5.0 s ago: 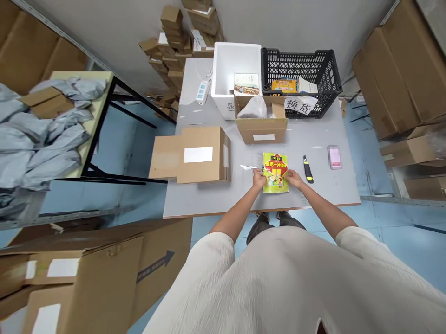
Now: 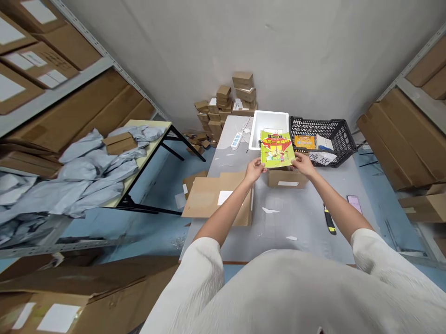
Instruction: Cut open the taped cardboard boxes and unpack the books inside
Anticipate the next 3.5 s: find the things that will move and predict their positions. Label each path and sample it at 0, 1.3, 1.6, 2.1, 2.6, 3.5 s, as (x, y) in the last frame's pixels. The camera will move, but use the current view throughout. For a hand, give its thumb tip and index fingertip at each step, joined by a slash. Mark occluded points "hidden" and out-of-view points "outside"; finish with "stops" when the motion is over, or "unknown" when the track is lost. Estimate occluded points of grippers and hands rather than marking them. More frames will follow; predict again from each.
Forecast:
yellow-green book: (277, 149) (274, 138) stops
open cardboard box with white packing: (287, 174) (289, 170) (288, 170) (269, 162) (155, 185) hidden
left hand: (268, 162)/(263, 159) (274, 167)/(270, 165) (270, 166)/(267, 164) (243, 164)/(243, 155) (127, 203)/(136, 187) (149, 210)/(149, 204)

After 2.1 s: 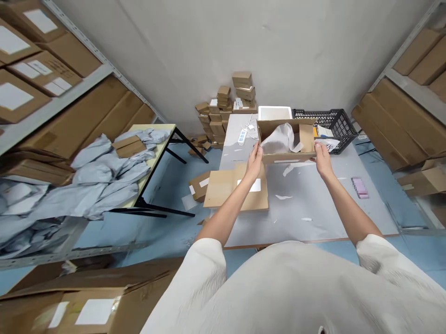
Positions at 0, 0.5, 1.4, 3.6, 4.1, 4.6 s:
open cardboard box with white packing: (286, 142) (193, 165) hidden (208, 215) stops
long taped cardboard box: (252, 187) (252, 187) (252, 187) (298, 186) stops
left hand: (261, 148)/(258, 142) (165, 185)/(167, 175) (176, 199)/(173, 195) (280, 185)/(273, 174) (278, 176)/(266, 171) (273, 181)/(267, 176)
right hand: (316, 145)/(312, 143) (233, 156)/(232, 151) (217, 170)/(219, 169) (315, 181)/(316, 177) (315, 171)/(316, 167) unknown

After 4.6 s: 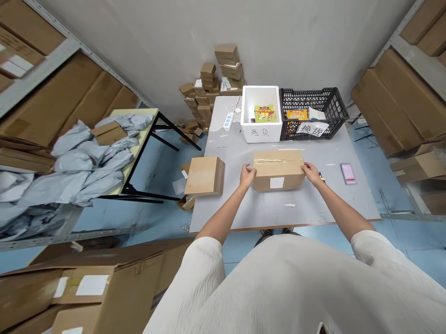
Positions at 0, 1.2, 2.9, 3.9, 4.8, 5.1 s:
long taped cardboard box: (278, 171) (280, 173) (280, 169) (281, 168) (263, 163) (278, 162)
left hand: (255, 168)/(250, 163) (261, 170)/(258, 166) (255, 162)/(253, 162) (280, 176)/(282, 167) (251, 162)/(247, 150) (265, 165)/(261, 153)

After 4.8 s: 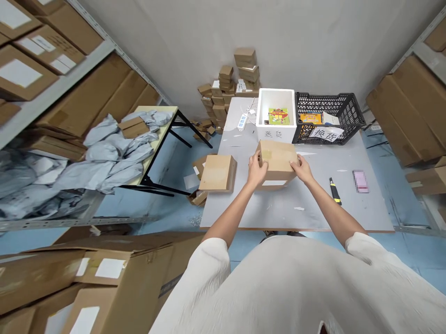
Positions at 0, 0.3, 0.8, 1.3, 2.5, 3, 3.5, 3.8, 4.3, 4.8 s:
long taped cardboard box: (277, 164) (292, 164) (292, 164) (270, 164) (288, 172) stops
black and yellow utility knife: (334, 191) (334, 191) (334, 191) (334, 191) (334, 191) (333, 188) (333, 186) (332, 185) (332, 184) (304, 160)
left hand: (265, 162)/(261, 151) (278, 166)/(275, 154) (290, 171)/(292, 162) (275, 162)/(271, 153) (267, 176)/(266, 170) (278, 180)/(279, 173) stops
right hand: (289, 161)/(295, 153) (303, 163)/(311, 154) (304, 165)/(310, 157) (288, 168)/(287, 165) (305, 180)/(308, 171) (324, 184)/(324, 180) (329, 193)/(332, 189) (331, 194)/(332, 189) (330, 192)/(332, 187) (305, 164)/(301, 161)

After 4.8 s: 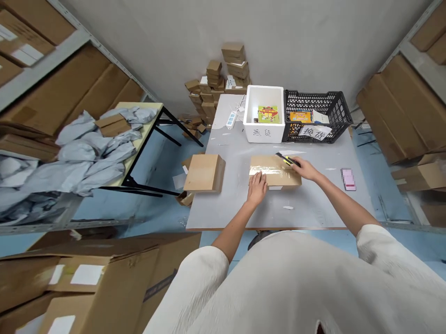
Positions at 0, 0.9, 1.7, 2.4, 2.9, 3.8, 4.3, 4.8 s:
black and yellow utility knife: (289, 161) (259, 168) (261, 169) (288, 166) (303, 168) (315, 169) (310, 169) (314, 174)
left hand: (265, 183)/(266, 175) (267, 184)/(269, 175) (266, 185)/(268, 175) (265, 185)/(267, 176) (264, 186)/(266, 176) (291, 183)/(291, 172) stops
right hand: (292, 164)/(288, 160) (267, 169)/(267, 169) (270, 169)/(270, 168) (291, 168)/(291, 169) (308, 169)/(305, 169) (318, 172)/(314, 171) (312, 170)/(309, 171) (308, 177)/(313, 180)

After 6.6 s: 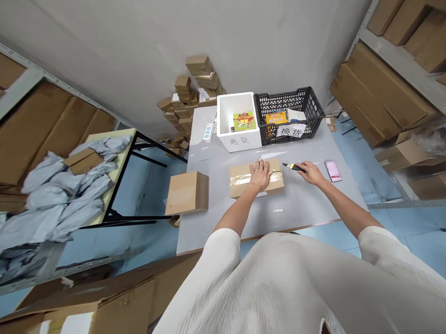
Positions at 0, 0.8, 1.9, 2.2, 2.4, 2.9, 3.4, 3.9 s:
black and yellow utility knife: (295, 167) (266, 163) (280, 160) (279, 163) (279, 171) (290, 171) stops
left hand: (270, 172)/(267, 162) (258, 191)/(258, 181) (276, 185)/(259, 168) (262, 197)/(264, 172) (256, 193)/(261, 173) (272, 188)/(270, 175) stops
right hand: (297, 171)/(293, 165) (269, 166)/(269, 163) (279, 163)/(281, 162) (278, 167)/(280, 166) (278, 175)/(282, 174) (289, 169)/(291, 172) (291, 171)/(290, 171) (289, 173)/(288, 174)

